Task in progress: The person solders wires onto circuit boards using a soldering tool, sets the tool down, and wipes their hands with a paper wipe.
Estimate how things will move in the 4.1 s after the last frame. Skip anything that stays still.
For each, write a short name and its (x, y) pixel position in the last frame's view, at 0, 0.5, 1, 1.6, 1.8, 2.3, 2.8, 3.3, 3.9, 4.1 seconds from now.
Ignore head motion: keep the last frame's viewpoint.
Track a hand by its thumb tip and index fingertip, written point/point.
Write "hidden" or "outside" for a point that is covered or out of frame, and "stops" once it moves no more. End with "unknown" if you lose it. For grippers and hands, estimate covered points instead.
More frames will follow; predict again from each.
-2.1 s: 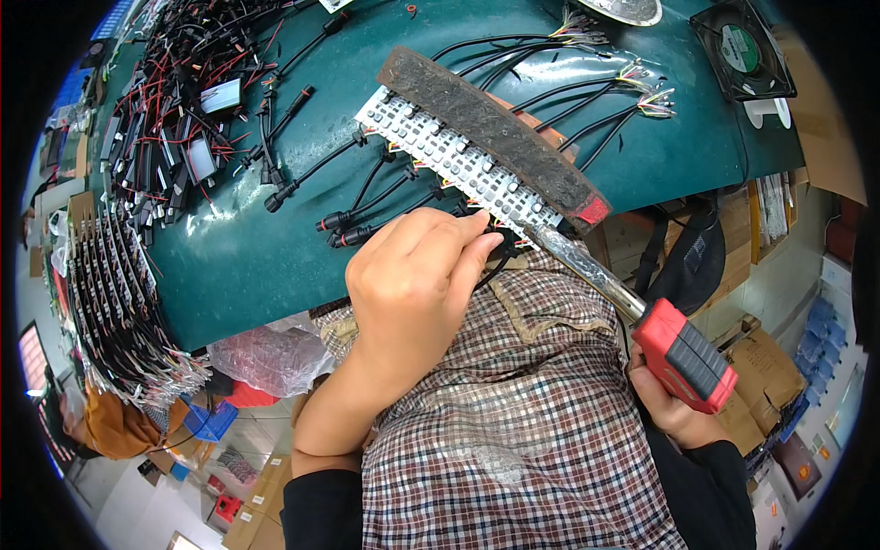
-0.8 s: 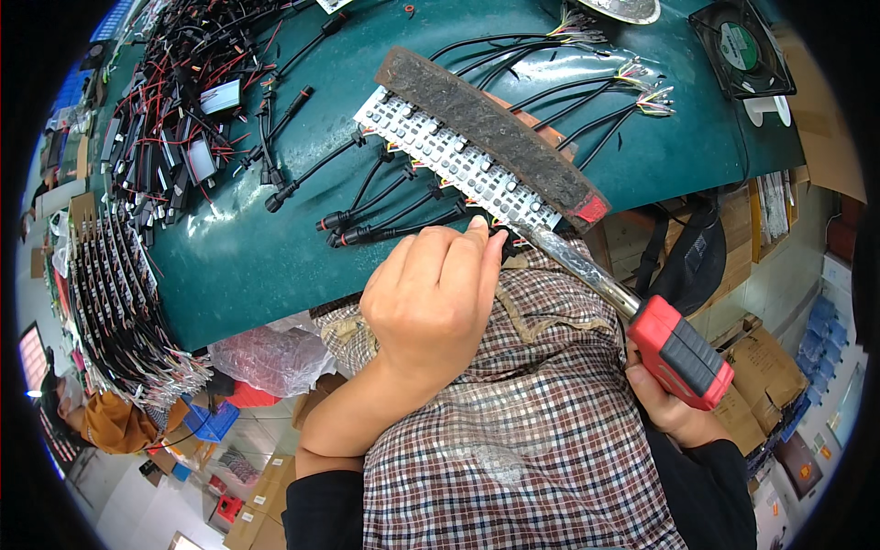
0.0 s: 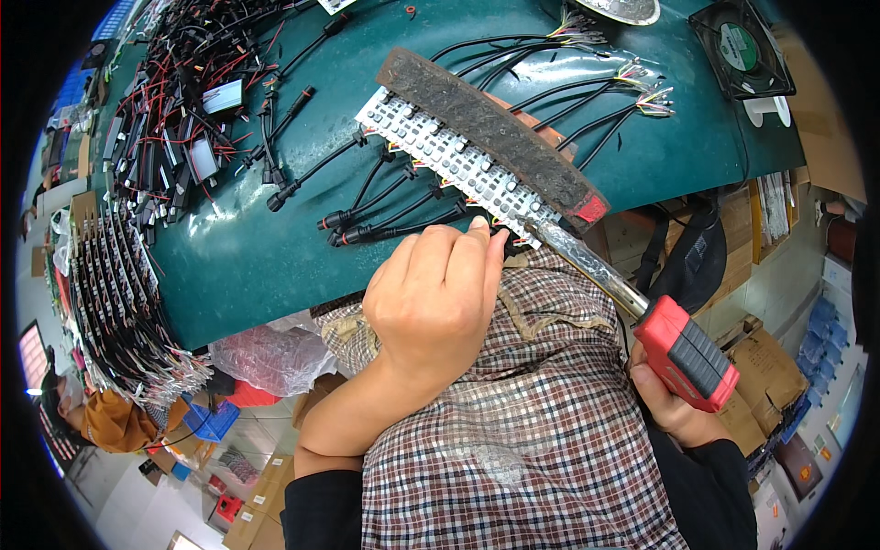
red soldering gun: (663, 327) (674, 322) (701, 302) (710, 276) (703, 262) (680, 221) (666, 200) (658, 192) (653, 191) (644, 207)
pair of loose black connector cables: (270, 136) (270, 136) (270, 136) (270, 136) (270, 136) (338, 102) stops
black connector cable: (510, 250) (511, 250) (512, 251) (470, 256) (486, 279) stops
gray metal module with red wires: (202, 158) (202, 158) (202, 158) (202, 158) (202, 158) (202, 158) (207, 175) (231, 252) hidden hidden
left hand: (492, 239)/(479, 232) (486, 240)/(478, 243) (492, 242)/(480, 234) (496, 256)/(494, 234) (393, 206)/(381, 190) (326, 141)/(304, 115) (230, 171)/(198, 173) (261, 235)/(231, 235) (261, 193)/(252, 195) (318, 173)/(306, 175)
right hand: (623, 375)/(631, 350) (629, 375)/(634, 353) (649, 346)/(647, 340) (662, 328)/(663, 307) (658, 314)/(653, 292) (636, 289)/(638, 268) (627, 268)/(626, 259) (614, 264)/(622, 254) (608, 270)/(613, 255) (595, 281)/(607, 259)

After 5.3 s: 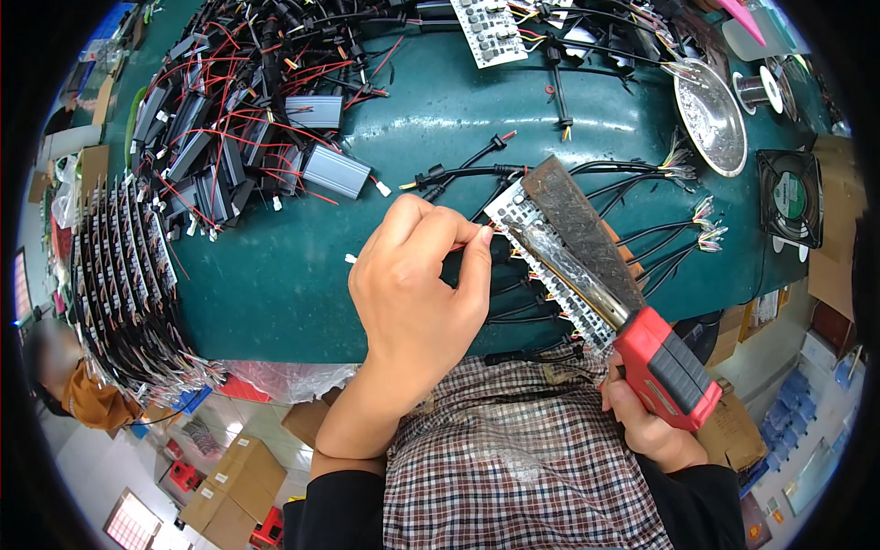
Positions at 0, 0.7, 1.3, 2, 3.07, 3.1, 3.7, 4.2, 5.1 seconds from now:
red soldering gun: (645, 340) (636, 334) (638, 333) (654, 331) (657, 335) (657, 334) (654, 333) (666, 323) (669, 317)
right hand: (599, 396)/(604, 359) (594, 391)/(599, 359) (599, 390)/(601, 355) (604, 391)/(613, 353) (604, 393)/(606, 362) (605, 394)/(607, 362) (603, 391)/(605, 357) (622, 372)/(626, 348) (628, 365)/(624, 335)

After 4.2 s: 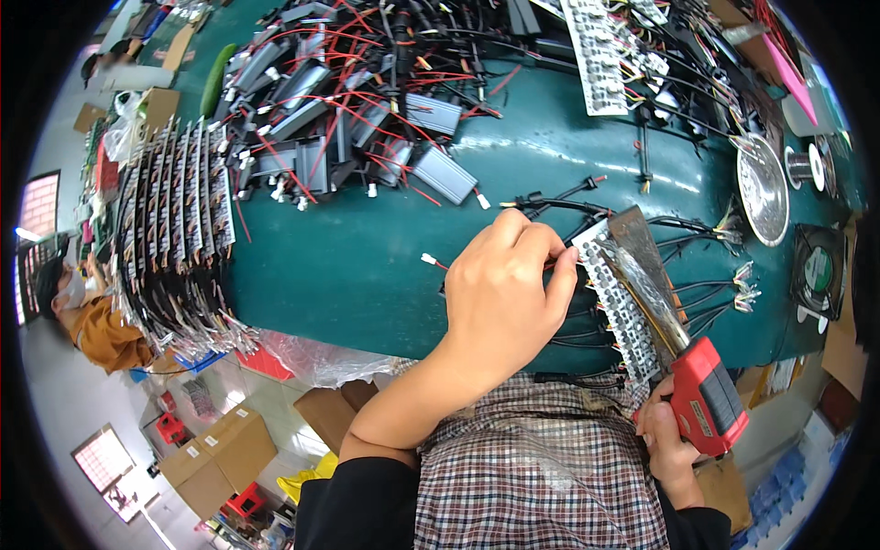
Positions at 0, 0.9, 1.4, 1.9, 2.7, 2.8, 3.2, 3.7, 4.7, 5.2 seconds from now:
red soldering gun: (697, 366) (700, 362) (700, 363) (697, 369) (697, 377) (698, 381) (685, 391) (677, 386) (670, 377) (681, 382)
left hand: (561, 249)/(550, 253) (293, 118)/(289, 84) (311, 215)/(297, 221) (411, 280)/(402, 250) (495, 264)/(492, 258) (524, 285)/(521, 279) (573, 279)/(561, 287) (567, 268)/(559, 272) (564, 264)/(558, 266) (565, 265)/(562, 263)
right hand: (653, 405)/(658, 385) (658, 400)/(658, 373) (659, 400)/(659, 379) (653, 408)/(658, 382) (655, 413)/(660, 393) (657, 417)/(661, 396) (634, 435)/(642, 407) (630, 429)/(641, 402) (626, 422)/(634, 396) (630, 426)/(640, 395)

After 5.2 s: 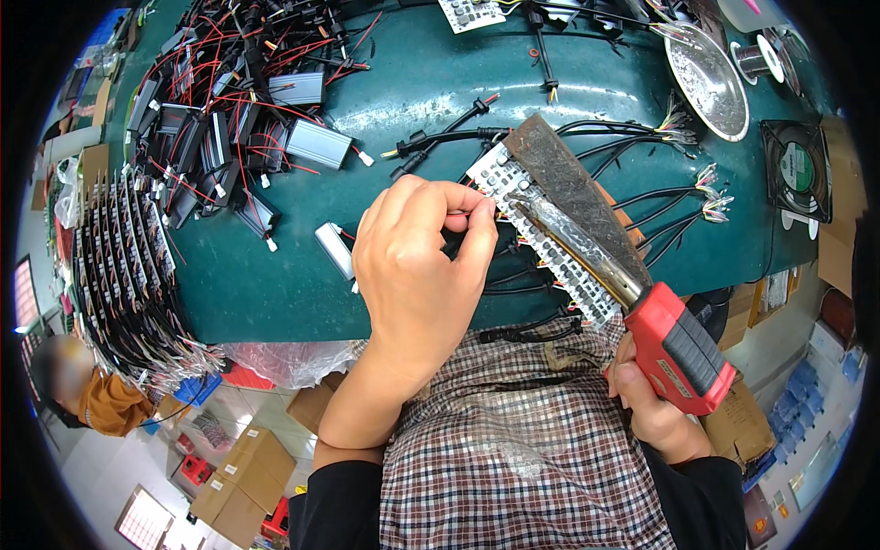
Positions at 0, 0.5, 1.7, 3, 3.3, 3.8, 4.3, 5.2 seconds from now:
red soldering gun: (657, 316) (653, 321) (653, 321) (682, 305) (678, 306) (681, 309) (669, 334) (649, 340)
gray metal module with red wires: (254, 213) (254, 213) (254, 213) (279, 263) (290, 258) (312, 248) (344, 235) (367, 212)
left hand: (477, 206)/(469, 204) (482, 216)/(473, 210) (487, 222)/(477, 221) (276, 269)/(261, 252) (286, 214)/(260, 207) (290, 203)/(286, 211) (501, 238)/(489, 249) (502, 240)/(491, 245)
right hand: (606, 374)/(611, 338) (605, 379)/(609, 342) (608, 378)/(611, 345) (642, 353)/(641, 322) (635, 364)/(633, 325) (637, 358)/(639, 324) (620, 387)/(624, 358) (610, 392)/(615, 365)

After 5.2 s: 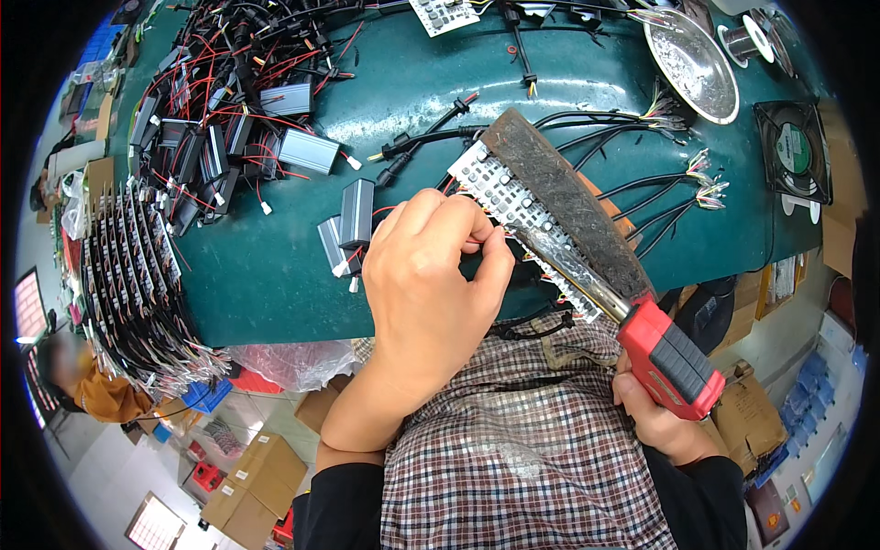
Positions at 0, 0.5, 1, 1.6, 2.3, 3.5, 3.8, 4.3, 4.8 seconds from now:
red soldering gun: (648, 333) (650, 336) (661, 336) (665, 331) (650, 327) (679, 321) (678, 315) (677, 310) (667, 318)
gray metal module with red wires: (356, 213) (357, 213) (357, 214) (356, 214) (357, 215) (356, 212) (368, 281) stops
gray metal module with red wires: hidden hidden hidden hidden hidden hidden hidden (232, 186) (247, 266)
right hand: (608, 387)/(613, 359) (610, 389)/(614, 359) (614, 391)/(617, 361) (616, 389)/(621, 358) (609, 387)/(612, 349) (631, 371)/(640, 359) (636, 363)/(643, 349) (636, 359)/(643, 350) (620, 370)/(623, 357)

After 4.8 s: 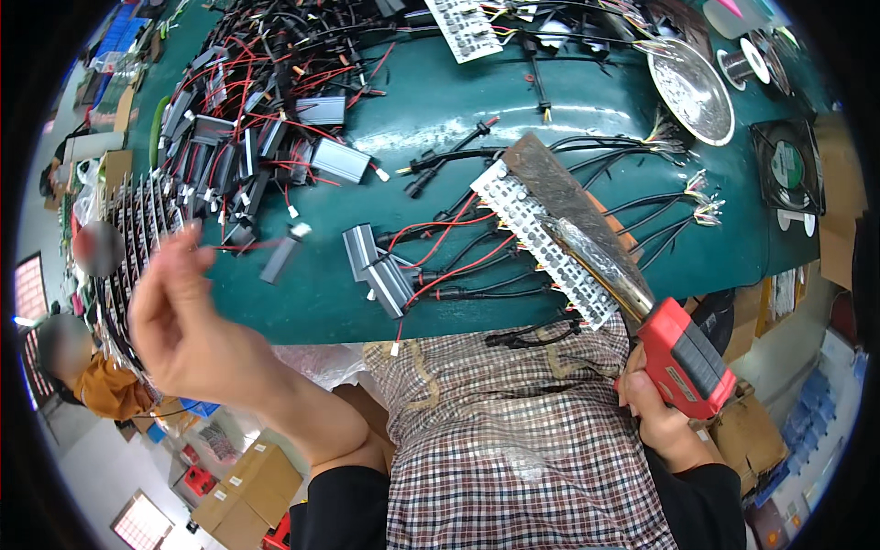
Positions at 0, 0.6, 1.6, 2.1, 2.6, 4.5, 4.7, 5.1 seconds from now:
red soldering gun: (667, 329) (670, 356) (654, 352) (665, 354) (671, 356) (684, 339) stops
gray metal module with red wires: (280, 258) (359, 273) (379, 223) (380, 223) (387, 223) (378, 229) stops
left hand: (173, 248)/(165, 238) (515, 259)/(511, 259) (513, 262)/(513, 256) (513, 262)/(513, 256) (519, 270)/(515, 259) (527, 266)/(522, 263) (348, 167)/(343, 149) (258, 156)/(241, 149)
right hand: (622, 378)/(626, 366) (625, 407)/(630, 387) (616, 405)/(619, 378) (621, 406)/(625, 384) (623, 408)/(628, 384) (645, 384)/(649, 375) (652, 380)/(648, 383) (646, 383)/(650, 369)

